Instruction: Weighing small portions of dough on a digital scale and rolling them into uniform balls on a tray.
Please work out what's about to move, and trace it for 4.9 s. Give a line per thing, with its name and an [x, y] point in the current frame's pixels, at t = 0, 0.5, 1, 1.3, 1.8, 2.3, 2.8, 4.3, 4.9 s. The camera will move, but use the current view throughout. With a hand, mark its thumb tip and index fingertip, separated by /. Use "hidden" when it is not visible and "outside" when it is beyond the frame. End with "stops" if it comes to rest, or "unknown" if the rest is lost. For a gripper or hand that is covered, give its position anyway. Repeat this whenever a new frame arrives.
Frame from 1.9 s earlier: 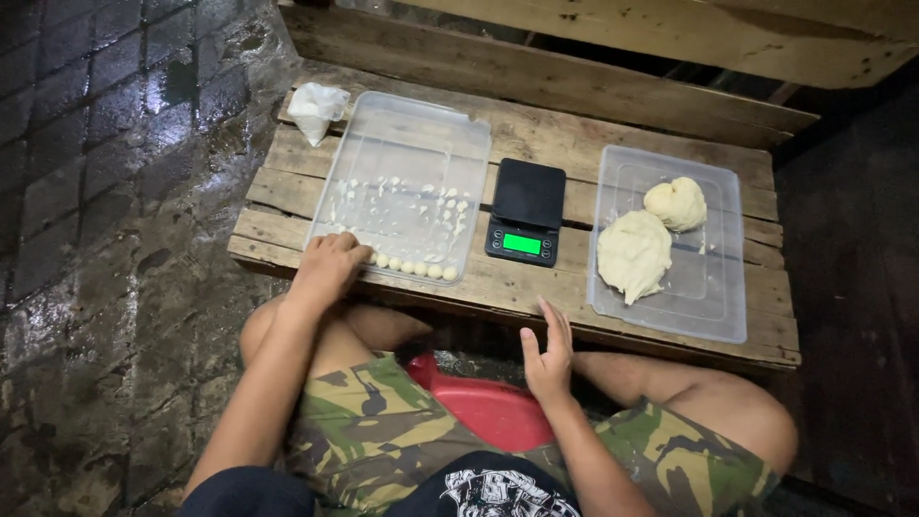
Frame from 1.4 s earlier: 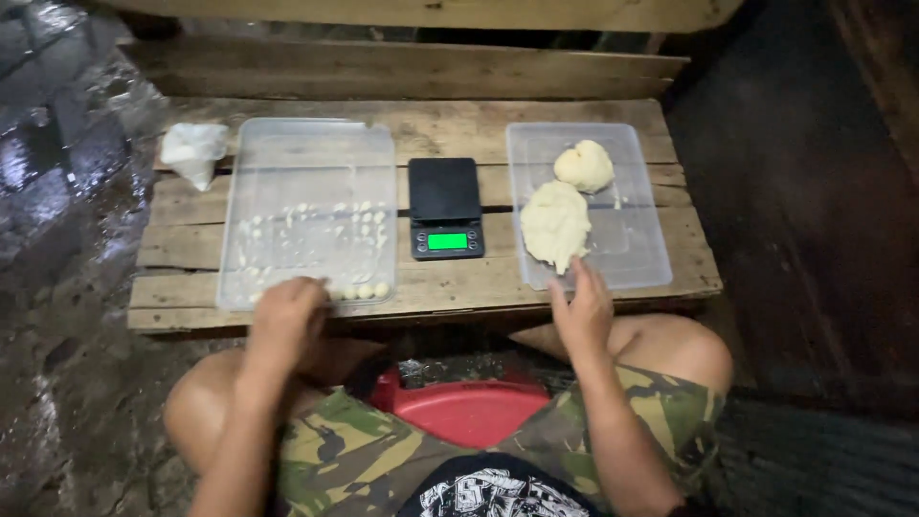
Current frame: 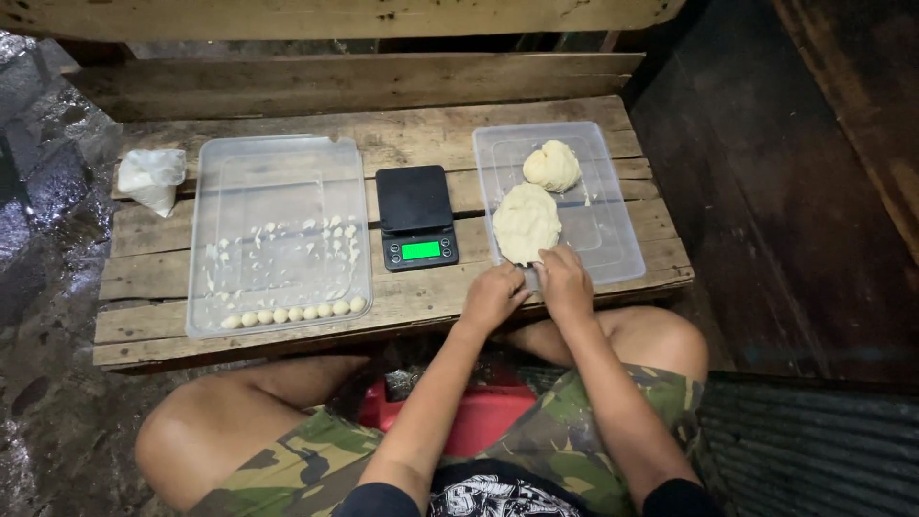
small dough portion: hidden [561, 273] [509, 295] [492, 306] [475, 311] [477, 323] [476, 320] [417, 207] [417, 207]
left hand: [527, 292]/[517, 289] [527, 291]/[516, 288] [516, 319]/[513, 304] [496, 316]/[499, 312] [474, 312]/[480, 312] [481, 325]/[487, 322] [473, 322]/[472, 320] [445, 382]/[441, 386] [444, 379]/[442, 374]
right hand: [536, 264]/[541, 250] [559, 272]/[559, 266] [508, 296]/[522, 271] [493, 304]/[496, 286] [483, 308]/[483, 300] [480, 307]/[477, 305] [481, 314]/[484, 297] [703, 348]/[738, 358] unknown

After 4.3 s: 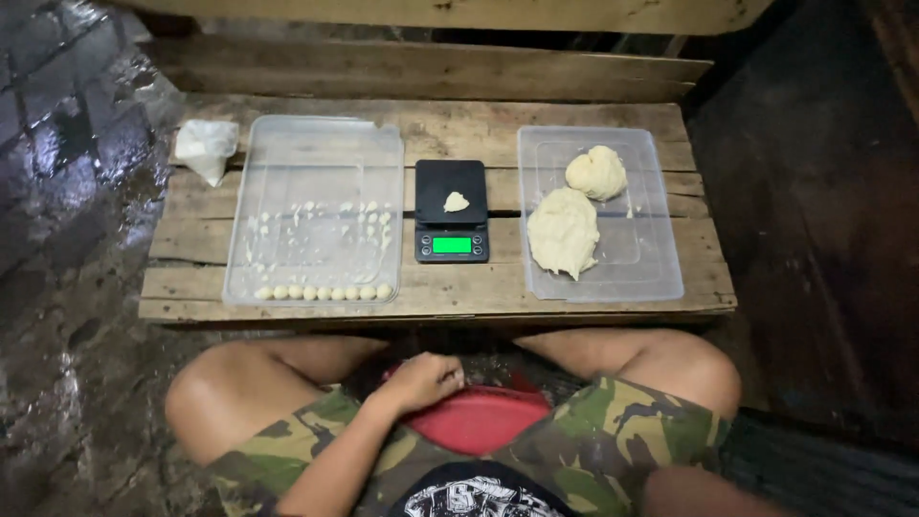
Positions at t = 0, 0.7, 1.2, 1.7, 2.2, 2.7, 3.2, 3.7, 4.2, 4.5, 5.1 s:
small dough portion: [455, 203] [455, 203] [455, 203] [455, 203] [455, 203] [462, 206] [472, 232] [456, 287] [439, 345] [450, 334] [464, 321]
left hand: [461, 382]/[456, 385] [460, 378]/[458, 373] [460, 382]/[457, 376] [462, 382]/[460, 373] [467, 353]/[470, 347] [464, 204]/[454, 200] [480, 228]/[480, 233] [468, 396]/[483, 325] [434, 306]/[447, 307] [437, 318]/[452, 303] [454, 300]/[473, 301]

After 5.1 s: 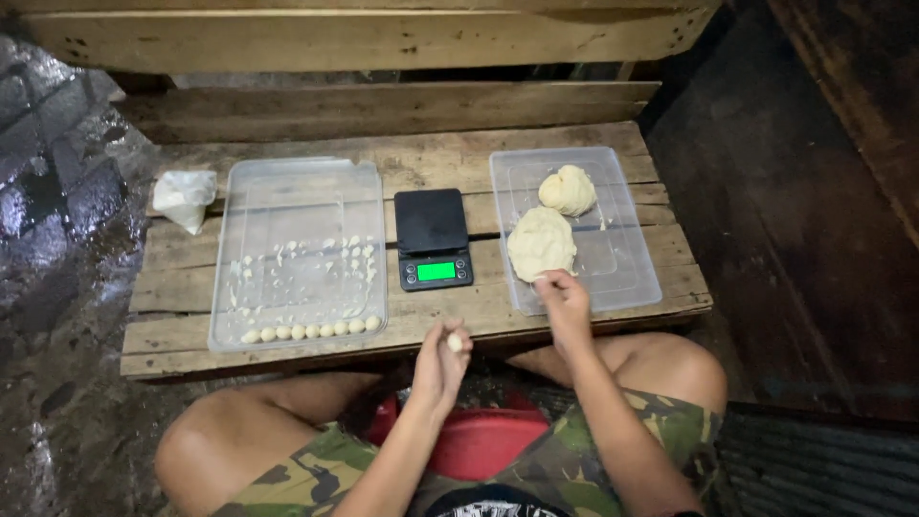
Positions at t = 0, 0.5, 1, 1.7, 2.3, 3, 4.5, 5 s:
small dough portion: [455, 342] [475, 327] [480, 340] [488, 360] [436, 228] [433, 238] [485, 358] [481, 378]
left hand: [443, 323]/[462, 321] [483, 322]/[491, 309] [488, 341]/[507, 332] [491, 359]/[494, 332] [443, 238]/[434, 215] [396, 278]/[395, 276] [467, 346]/[492, 336] [490, 378]/[507, 356]
right hand: [538, 282]/[536, 279] [472, 340]/[487, 285] [475, 416]/[470, 320] [504, 344]/[524, 285] [525, 316]/[533, 276] [481, 312]/[493, 319] [478, 353]/[482, 306] [486, 376]/[508, 347]

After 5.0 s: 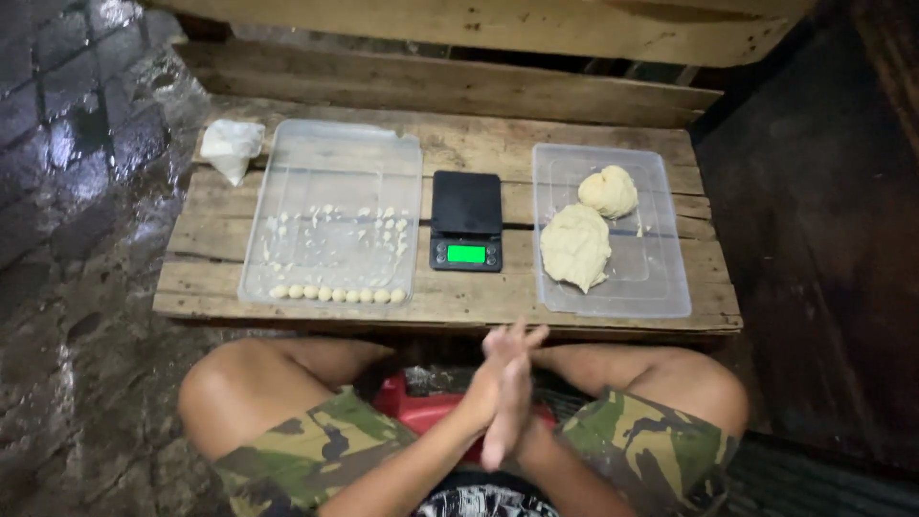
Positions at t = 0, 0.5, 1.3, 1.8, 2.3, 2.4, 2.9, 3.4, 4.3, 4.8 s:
small dough portion: [506, 358] [500, 377] hidden hidden hidden hidden hidden hidden [265, 289] [265, 289]
left hand: [514, 360]/[532, 342] [495, 328]/[517, 305] [499, 364]/[514, 342] [481, 355]/[482, 345] [253, 291]/[256, 294] [218, 284]/[225, 290] [254, 300]/[264, 279] [262, 295]/[264, 281] [566, 313]/[554, 305] [568, 314]/[552, 305]
right hand: [506, 359]/[534, 333] [500, 395]/[530, 345] [500, 395]/[519, 338] [500, 386]/[522, 323] [476, 366]/[497, 315] [476, 364]/[497, 315] [465, 352]/[483, 314] [466, 348]/[478, 315] [578, 281]/[592, 265] [582, 289]/[596, 272]

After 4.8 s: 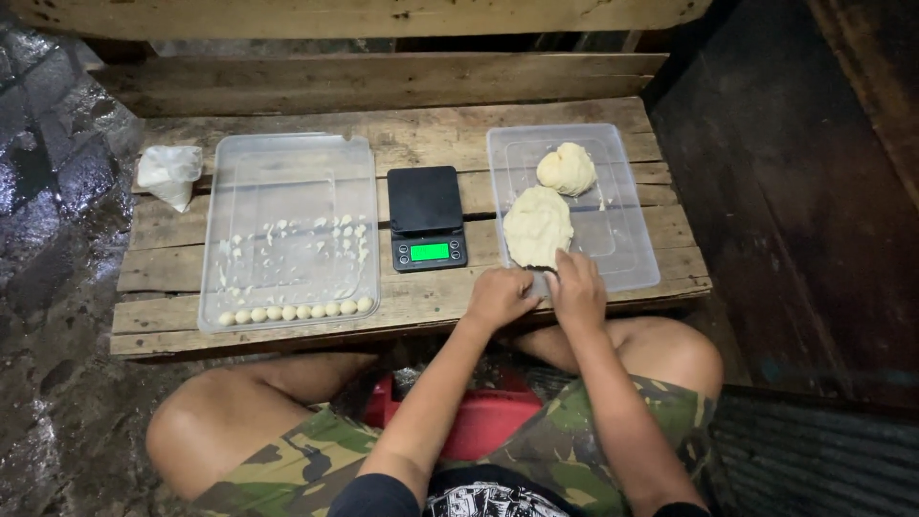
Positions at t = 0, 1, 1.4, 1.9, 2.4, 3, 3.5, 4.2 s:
small dough portion: hidden [562, 287] [548, 278] [480, 300] [422, 214] stops
left hand: [539, 299]/[521, 293] [539, 298]/[523, 293] [523, 297]/[519, 295] [474, 298]/[473, 294] [416, 206]/[412, 203] [468, 348]/[468, 347] [485, 352]/[482, 354] [541, 296]/[532, 288]
right hand: [548, 273]/[559, 254] [555, 289]/[557, 282] [567, 284]/[560, 270] [493, 318]/[509, 277] [495, 306]/[513, 274] [498, 298]/[503, 284] [544, 270]/[548, 254] [542, 265]/[547, 261]

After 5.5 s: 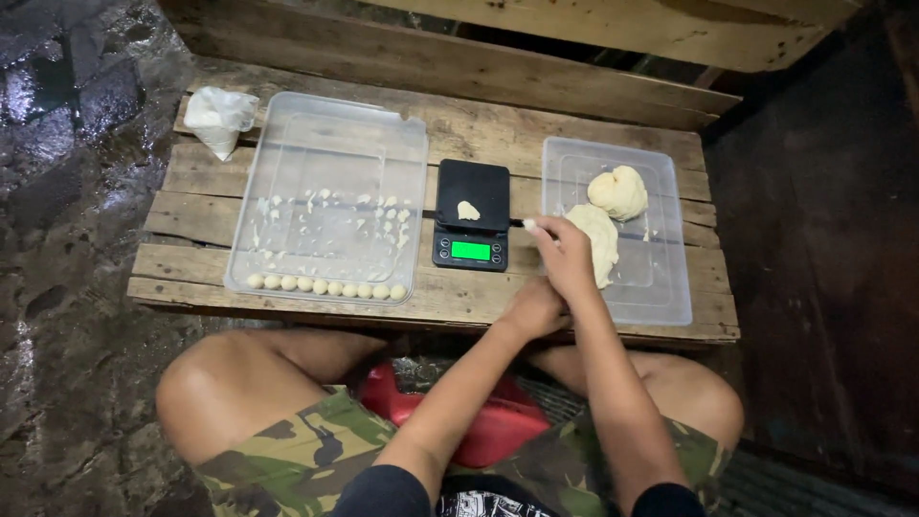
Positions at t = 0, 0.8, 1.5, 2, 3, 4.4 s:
small dough portion: [468, 211] [468, 211] [468, 211] [474, 213] hidden [536, 426]
tiny dough scrap: [528, 224] [509, 195] hidden hidden hidden hidden
left hand: [574, 317]/[559, 308] [571, 308]/[564, 303] [556, 306]/[550, 306] [473, 216]/[464, 205] [576, 424]/[587, 350] [543, 392]/[558, 339]
right hand: [533, 228]/[531, 223] [510, 195]/[524, 217] [600, 297]/[607, 292] [600, 294]/[603, 289] [566, 435]/[611, 366] [536, 433]/[566, 382]

